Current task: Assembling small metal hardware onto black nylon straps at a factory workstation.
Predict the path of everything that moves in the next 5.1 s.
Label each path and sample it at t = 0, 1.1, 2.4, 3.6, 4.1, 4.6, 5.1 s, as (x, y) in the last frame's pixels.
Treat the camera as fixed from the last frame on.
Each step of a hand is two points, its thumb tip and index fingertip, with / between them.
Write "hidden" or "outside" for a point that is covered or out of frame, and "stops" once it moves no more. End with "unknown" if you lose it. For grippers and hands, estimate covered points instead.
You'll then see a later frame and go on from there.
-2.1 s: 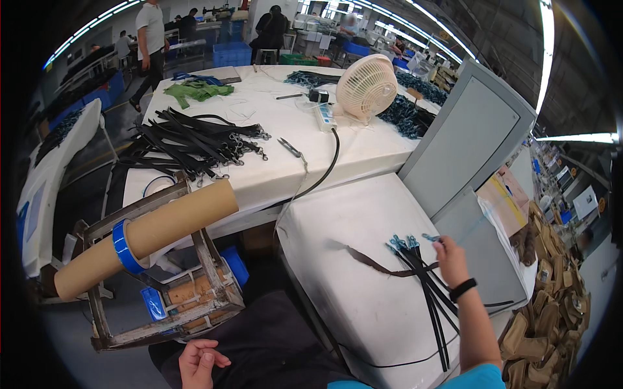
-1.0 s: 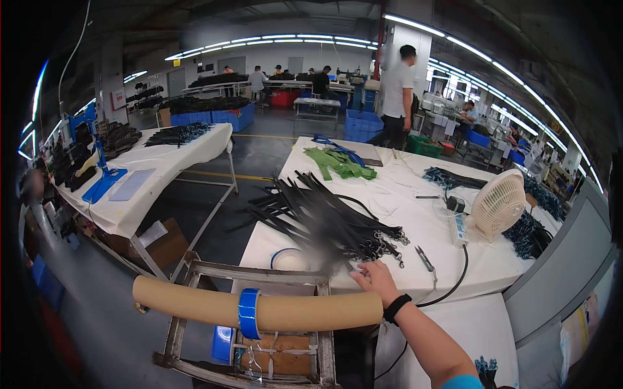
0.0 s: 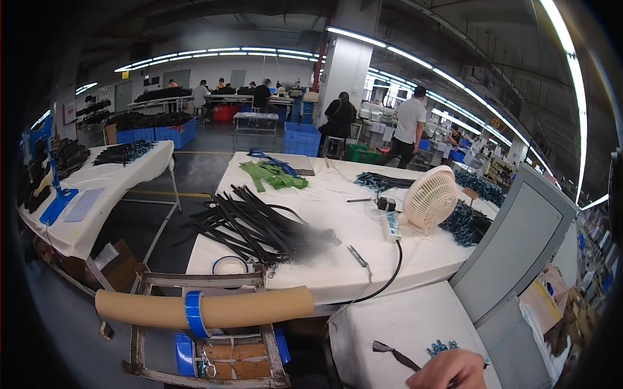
black nylon strap with metal clasp: (454, 383) outside outside outside outside outside outside

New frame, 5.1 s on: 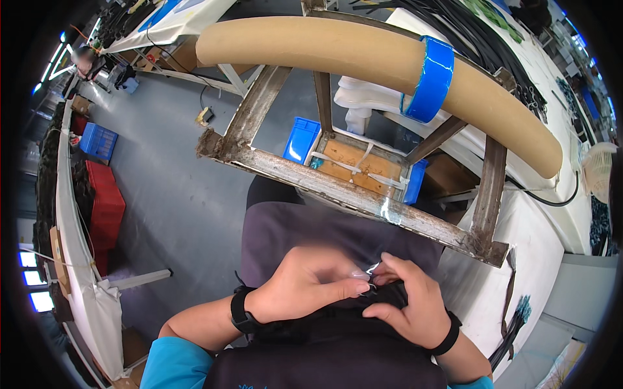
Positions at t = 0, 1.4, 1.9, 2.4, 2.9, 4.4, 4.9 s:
black nylon strap with metal clasp: (386, 293) (391, 292) (372, 293) (355, 290) (398, 304) (357, 299) hidden
left hand: (357, 290)/(360, 281) (362, 288)/(367, 280) (351, 291)/(360, 277) (335, 275)/(335, 276) (355, 294)/(359, 279) (340, 295)/(352, 288) (343, 286)/(338, 295)
right hand: (370, 291)/(382, 265) (375, 298)/(385, 286) (366, 307)/(375, 283) (370, 292)/(360, 287) (557, 154)/(566, 151) (510, 287)/(480, 288) unknown

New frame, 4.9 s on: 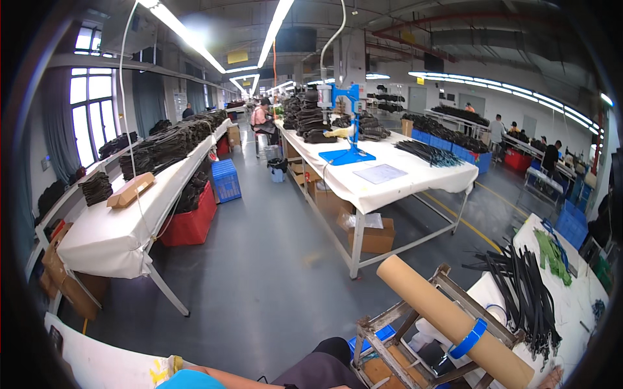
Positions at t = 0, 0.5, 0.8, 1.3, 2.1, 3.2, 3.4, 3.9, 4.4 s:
black nylon strap with metal clasp: hidden hidden hidden hidden hidden (532, 338) (544, 339) hidden outside

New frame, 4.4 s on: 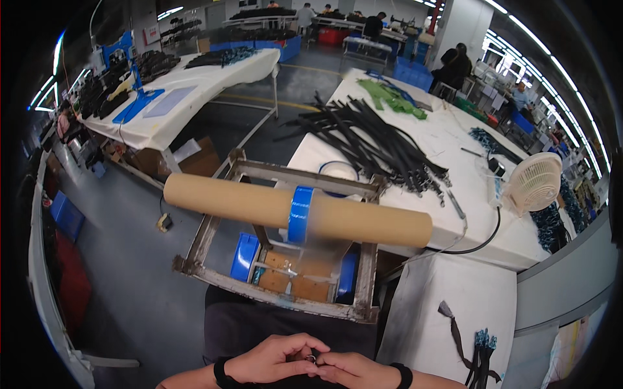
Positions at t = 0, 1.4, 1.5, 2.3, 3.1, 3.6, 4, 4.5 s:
black nylon strap with metal clasp: (315, 360) (308, 350) (306, 349) (302, 353) (311, 351) (304, 355) (312, 357) (294, 362)
roll of blue protective film: (300, 215) (300, 215) (300, 215) (303, 215) (311, 212) (309, 209) (306, 209) (318, 206)
left hand: (312, 363)/(321, 350) (286, 353)/(289, 348) (285, 357)/(289, 353) (286, 351)/(283, 345) (292, 346)/(292, 343) (286, 355)/(287, 350) (290, 352)/(292, 348) (283, 352)/(287, 349)
right hand: (323, 373)/(317, 376) (300, 355)/(302, 341) (298, 355)/(299, 341) (292, 358)/(295, 345) (297, 358)/(306, 349) (294, 364)/(299, 343) (306, 362)/(309, 352) (294, 376)/(294, 355)

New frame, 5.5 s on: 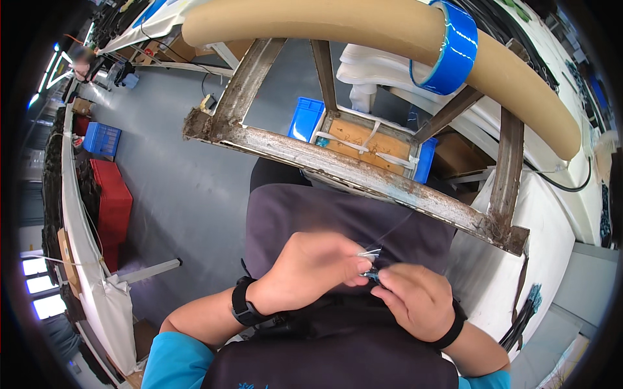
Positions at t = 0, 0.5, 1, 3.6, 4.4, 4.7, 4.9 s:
black nylon strap with metal clasp: (376, 277) (382, 275) (403, 278) hidden hidden (520, 355) (507, 351)
left hand: (359, 265)/(364, 258) (353, 280)/(360, 262) (341, 269)/(343, 262) (375, 273)/(373, 268) (377, 248)/(379, 224) (386, 257)/(387, 235) (376, 258)/(380, 242)
right hand: (372, 293)/(382, 270) (380, 278)/(378, 274) (539, 243)/(532, 236) unknown

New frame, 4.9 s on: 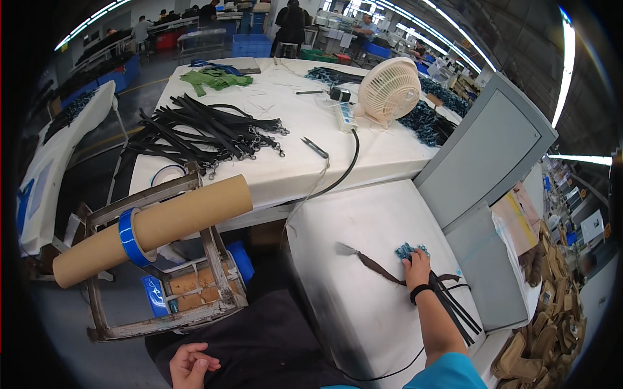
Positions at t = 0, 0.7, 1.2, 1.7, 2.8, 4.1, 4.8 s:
bundle of black straps with blue-wrapped clasps: (440, 294) (440, 294) (434, 286) (423, 277) (407, 246) stops
dark brown fabric strip: (385, 273) (385, 273) (385, 273) (385, 273) (390, 266) (351, 226) (351, 226)
left hand: (204, 357)/(205, 347) (204, 344)/(206, 335) (203, 347)/(205, 337) unknown
right hand: (406, 262)/(412, 253) (451, 292)/(453, 293) (434, 299)/(446, 291) (418, 291)/(427, 282) (416, 241)/(415, 233) (326, 229)/(328, 229) (254, 167)/(259, 163)

